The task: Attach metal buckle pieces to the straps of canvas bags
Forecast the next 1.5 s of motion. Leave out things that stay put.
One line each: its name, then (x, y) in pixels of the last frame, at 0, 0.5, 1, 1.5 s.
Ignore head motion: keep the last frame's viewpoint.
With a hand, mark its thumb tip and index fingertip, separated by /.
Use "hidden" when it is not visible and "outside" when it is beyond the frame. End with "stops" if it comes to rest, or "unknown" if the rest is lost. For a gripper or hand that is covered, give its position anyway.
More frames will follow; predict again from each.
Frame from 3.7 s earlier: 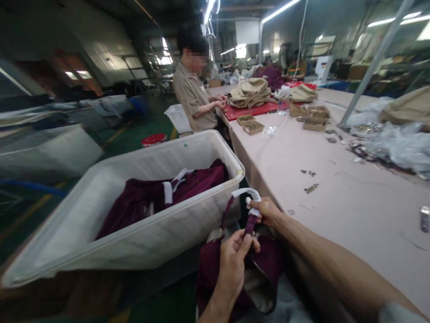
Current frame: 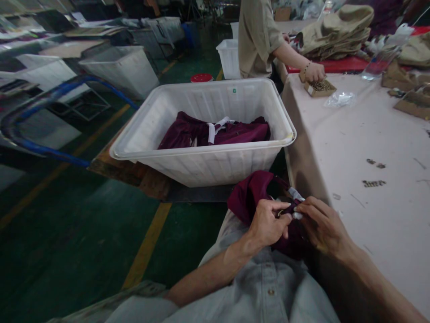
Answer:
small metal buckle piece: (295, 207) (301, 215) (295, 218) (297, 217)
left hand: (293, 217)/(297, 219) (296, 225)/(301, 228) (297, 230)/(297, 232) (296, 229)/(298, 226)
right hand: (303, 216)/(296, 213) (303, 219)/(307, 223) (299, 223)/(302, 225) (301, 221)/(302, 218)

